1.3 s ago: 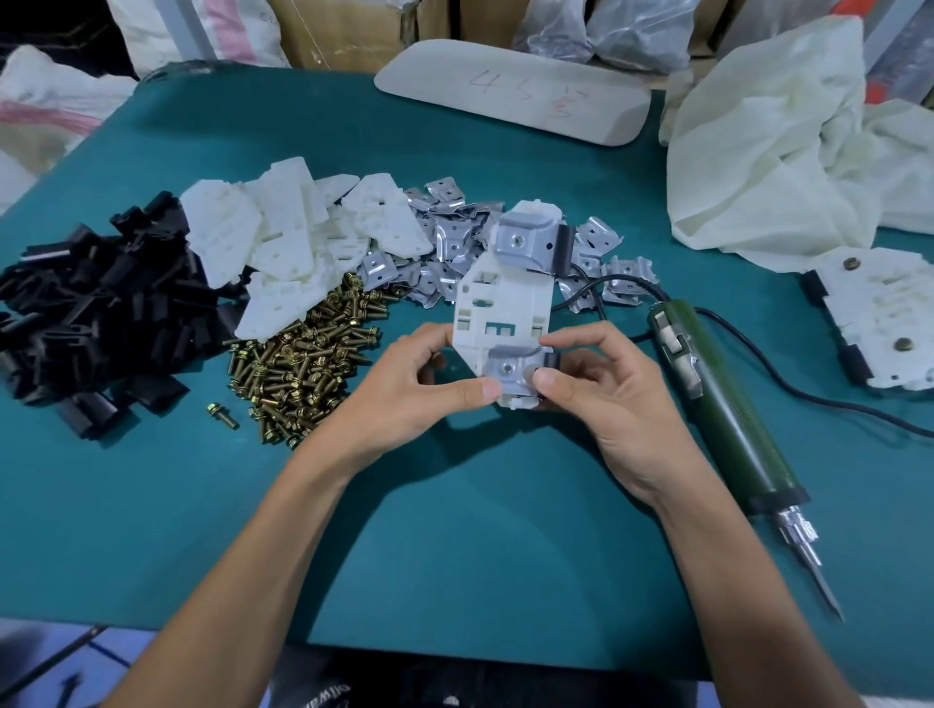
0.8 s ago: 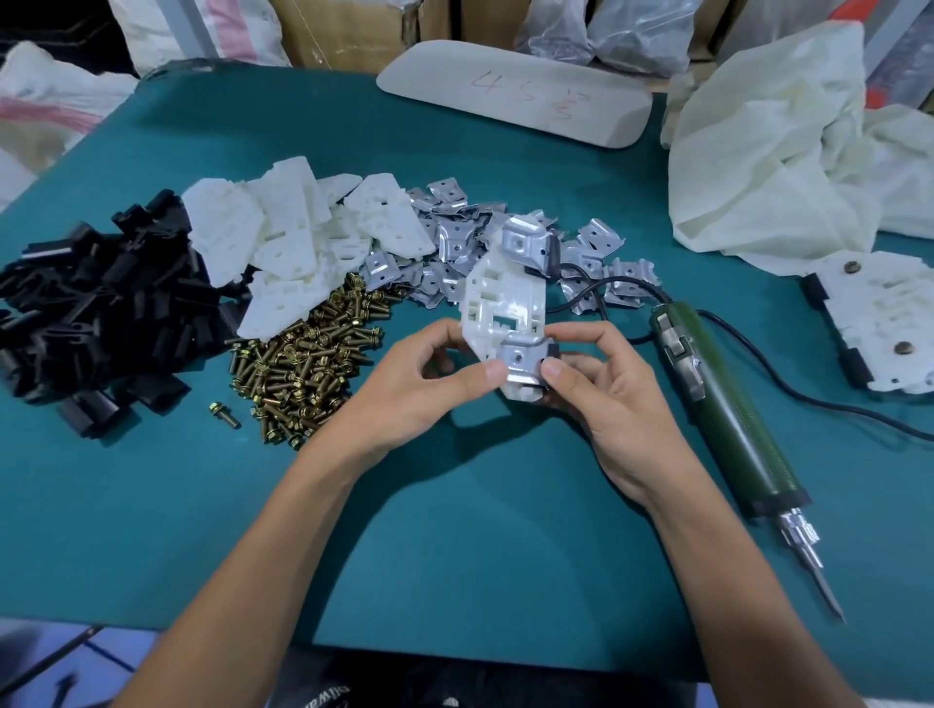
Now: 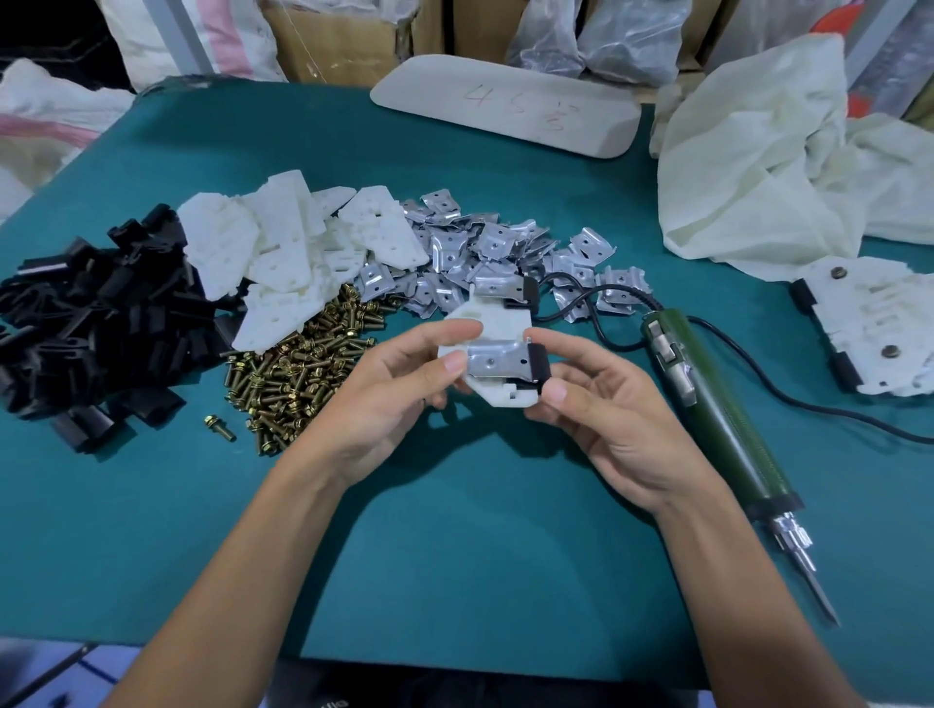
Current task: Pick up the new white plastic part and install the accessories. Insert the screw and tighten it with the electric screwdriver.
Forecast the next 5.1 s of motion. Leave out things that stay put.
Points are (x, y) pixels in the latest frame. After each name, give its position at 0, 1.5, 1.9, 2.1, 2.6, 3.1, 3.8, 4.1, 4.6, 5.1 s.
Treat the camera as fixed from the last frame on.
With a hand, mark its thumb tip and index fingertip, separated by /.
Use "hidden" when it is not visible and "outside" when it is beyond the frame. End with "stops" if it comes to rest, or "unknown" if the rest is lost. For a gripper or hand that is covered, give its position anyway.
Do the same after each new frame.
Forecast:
white plastic plate with metal brackets and black clips: (493, 339) (503, 425) stops
brass screw: hidden hidden hidden hidden (551, 347) (554, 398) (551, 391) stops
left hand: (464, 361)/(482, 333) (390, 307)/(388, 307) (381, 329)/(360, 318) (379, 331)/(369, 331) (532, 346)/(552, 335) (431, 349)/(439, 336) (406, 325)/(411, 323) (412, 347)/(413, 341) (428, 394)/(431, 370) (448, 409)/(451, 390)
right hand: (543, 389)/(523, 336) (594, 335)/(573, 327) (590, 343)/(572, 336) (588, 344)/(571, 336) (559, 351)/(555, 332) (558, 396)/(556, 390) (535, 399)/(556, 396) (539, 394)/(550, 394) (548, 375)/(551, 384) (546, 402)/(536, 389)

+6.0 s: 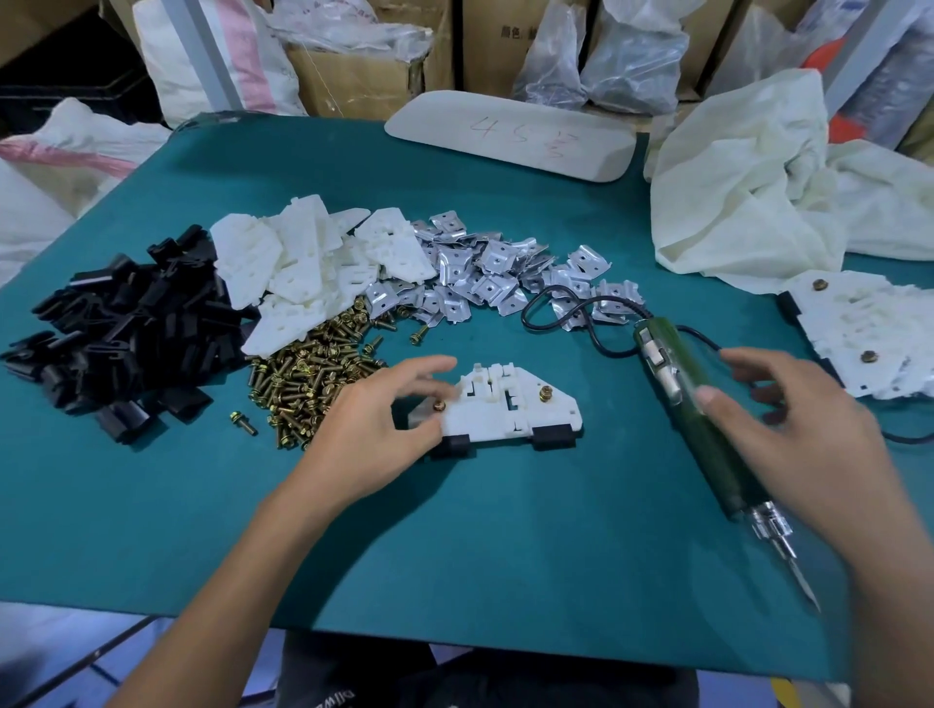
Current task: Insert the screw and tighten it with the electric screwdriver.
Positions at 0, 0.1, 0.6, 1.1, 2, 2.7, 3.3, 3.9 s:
white plastic plate with metal brackets and black clips: (501, 409) (501, 409) (513, 405) (500, 400) (486, 405) stops
green electric screwdriver: (706, 425) (706, 427) (785, 391) (778, 306) (672, 201) (653, 204) (612, 214) (643, 211)
left hand: (441, 418)/(453, 363) (450, 414)/(455, 368) (539, 442)/(509, 346) (540, 434)/(511, 362) (535, 437)/(510, 369) (536, 435)/(506, 360) stops
right hand: (701, 393)/(714, 358) (677, 417)/(709, 375) (746, 365)/(742, 363) (809, 246)/(742, 278) (585, 230)/(595, 242) (565, 231)/(582, 247) (530, 250)/(553, 267) (558, 233)/(580, 250)

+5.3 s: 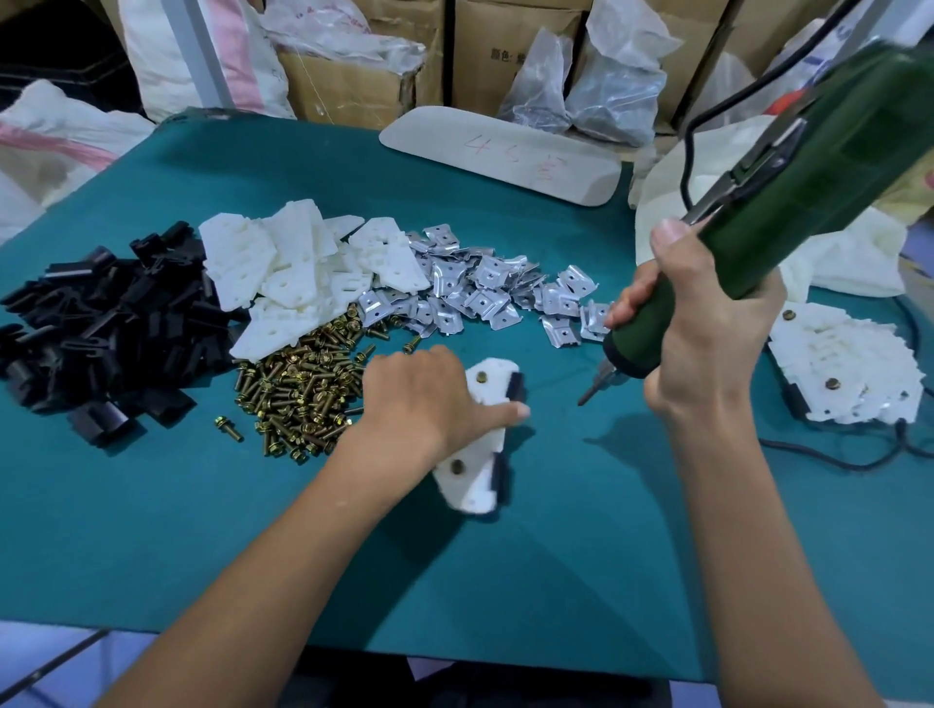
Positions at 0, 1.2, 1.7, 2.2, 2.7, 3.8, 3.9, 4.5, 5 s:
white plastic plate with metal brackets and black clips: (479, 435) (509, 426) (505, 422) (504, 421) (495, 405) (535, 395) (596, 408) (800, 354) (808, 343)
green electric screwdriver: (752, 226) (702, 259) (695, 253) (706, 243) (670, 356) (652, 426) stops
brass screw: (482, 377) hidden hidden hidden hidden hidden (583, 469) hidden hidden
brass screw: (457, 467) (553, 424) (553, 424) (553, 424) (542, 400) (568, 356) (611, 351) (769, 309) (776, 301)
left hand: (527, 404)/(431, 387) (549, 461)/(517, 385) (540, 451)/(514, 387) (538, 449)/(512, 388) (532, 432)/(505, 371) (533, 422)/(503, 344) (516, 407)/(495, 344) (506, 400)/(493, 361) (503, 400)/(496, 374)
right hand: (655, 219)/(666, 254) (605, 272)/(615, 302) (599, 272)/(609, 297) (601, 264)/(614, 294) (636, 323)/(649, 336) (549, 401)/(556, 375) (580, 396)/(611, 374) (780, 324)/(803, 304) (688, 335)/(695, 320)

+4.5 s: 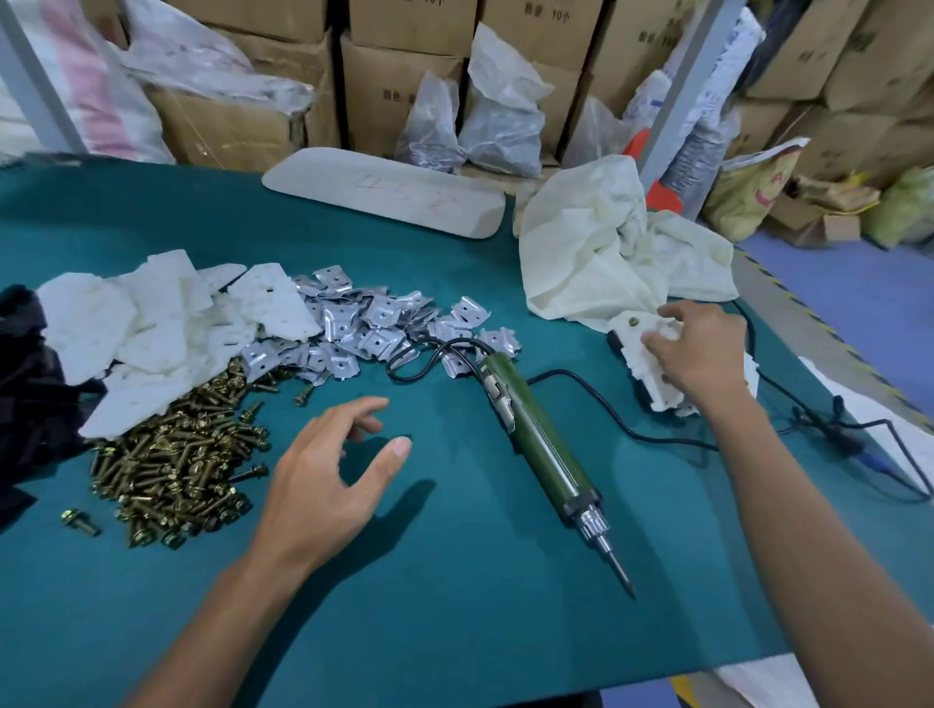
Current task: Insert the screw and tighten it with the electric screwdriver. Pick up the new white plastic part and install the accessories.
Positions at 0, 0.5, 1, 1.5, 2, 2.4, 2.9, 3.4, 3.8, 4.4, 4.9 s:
white plastic plate: (161, 312) (161, 312) (161, 312) (152, 295) (261, 314) (340, 384) (393, 482) (391, 491) stops
black plastic clip: hidden hidden hidden hidden hidden hidden hidden hidden hidden outside (23, 461)
left hand: (397, 443)/(386, 403) (399, 441)/(391, 416) (244, 355)/(229, 350) (187, 329)/(182, 317) (152, 296)/(151, 277) (246, 355)/(251, 337) (434, 562)/(453, 552) (246, 466)/(255, 454) (37, 495)/outside (45, 509)/outside (63, 477)/(14, 439)
right hand: (644, 335)/(660, 316) (562, 357)/(566, 343) (396, 417)/(412, 453) (399, 415)/(408, 448) (406, 409)/(401, 429) (446, 380)/(419, 399) (407, 414)/(408, 391) (407, 427)/(402, 400) (408, 430)/(403, 410) stops

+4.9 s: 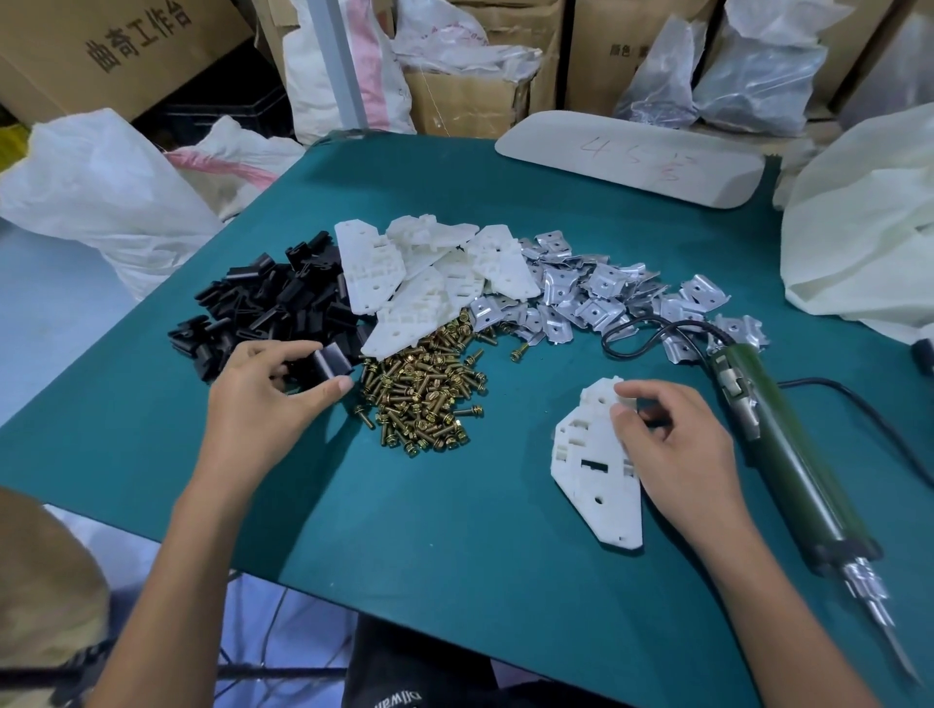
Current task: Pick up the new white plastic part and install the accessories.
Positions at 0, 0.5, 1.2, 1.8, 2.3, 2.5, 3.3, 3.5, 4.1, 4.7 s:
black plastic clip: (330, 362) (569, 365) (630, 377) (650, 377) (664, 370) (667, 380) (640, 386) (630, 388) (617, 390) (630, 393)
black plastic clip: (309, 371) (556, 370) (624, 385) (647, 387) (614, 379) (548, 373) (556, 366) stops
black plastic clip: hidden hidden (533, 340) (326, 377) stops
left hand: (351, 379)/(326, 345) (579, 397)/(567, 360) (538, 359)/(531, 343) (484, 389)/(466, 353) (607, 406)/(602, 365) (536, 386)/(536, 343) (601, 404)/(584, 380) (599, 403)/(581, 379) (593, 399)/(577, 380) (604, 400)/(584, 385)
right hand: (620, 408)/(615, 392) (596, 399)/(590, 372) (621, 406)/(626, 355) (649, 390)/(645, 350) (655, 380)/(674, 369) (650, 399)/(675, 365) (633, 414)/(636, 361) (635, 410)/(631, 362) (613, 393)/(628, 360) (638, 389)/(636, 369)

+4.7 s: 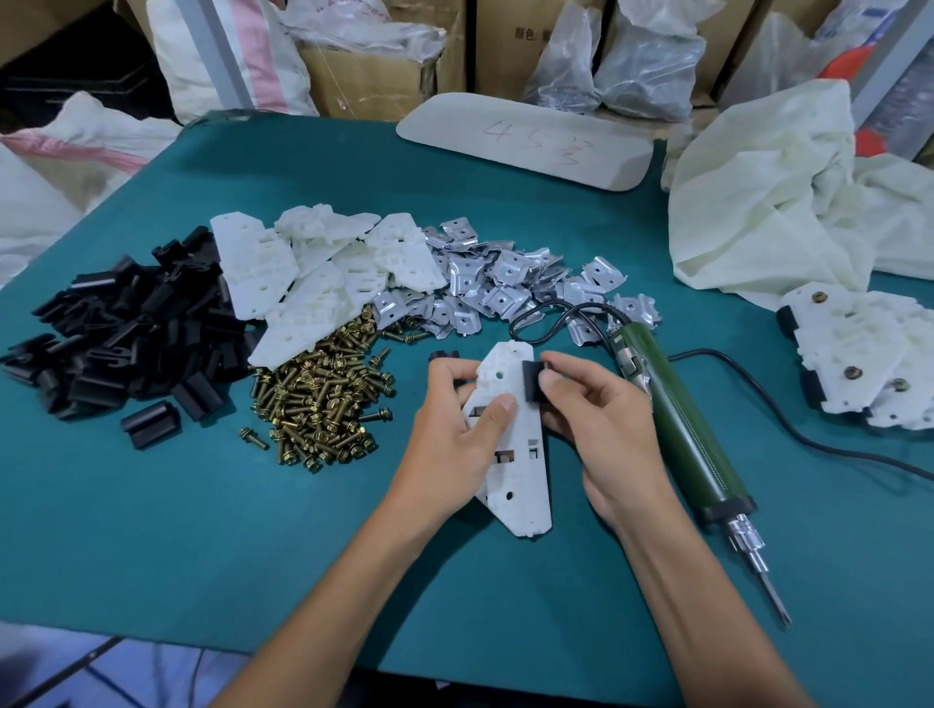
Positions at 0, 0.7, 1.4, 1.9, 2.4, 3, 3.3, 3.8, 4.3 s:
white plastic plate: (511, 439) (510, 442) (516, 435) (516, 435) (476, 376) (474, 377) (471, 379) (475, 380) (495, 430)
black plastic clip: (536, 381) (526, 380) (525, 376) (525, 376) (474, 313) (468, 315) (468, 319) (473, 320) (526, 377)
black plastic clip: (445, 359) (445, 359) (447, 365) (559, 358) (547, 380) (530, 403) (513, 412) (523, 421) (526, 470)
left hand: (509, 391)/(488, 378) (522, 391)/(489, 378) (459, 365)/(441, 320) (548, 419)/(485, 365) (474, 359)/(441, 353) (470, 357)/(436, 353) (465, 359)/(434, 355) (472, 361)/(441, 356) (409, 373)/(420, 362)
right hand: (543, 376)/(539, 356) (532, 374)/(540, 357) (547, 366)/(546, 344) (565, 356)/(556, 335) (559, 368)/(542, 344) (538, 390)/(508, 383) (520, 401)/(506, 381) (527, 396)/(515, 390) (526, 394)/(545, 387)

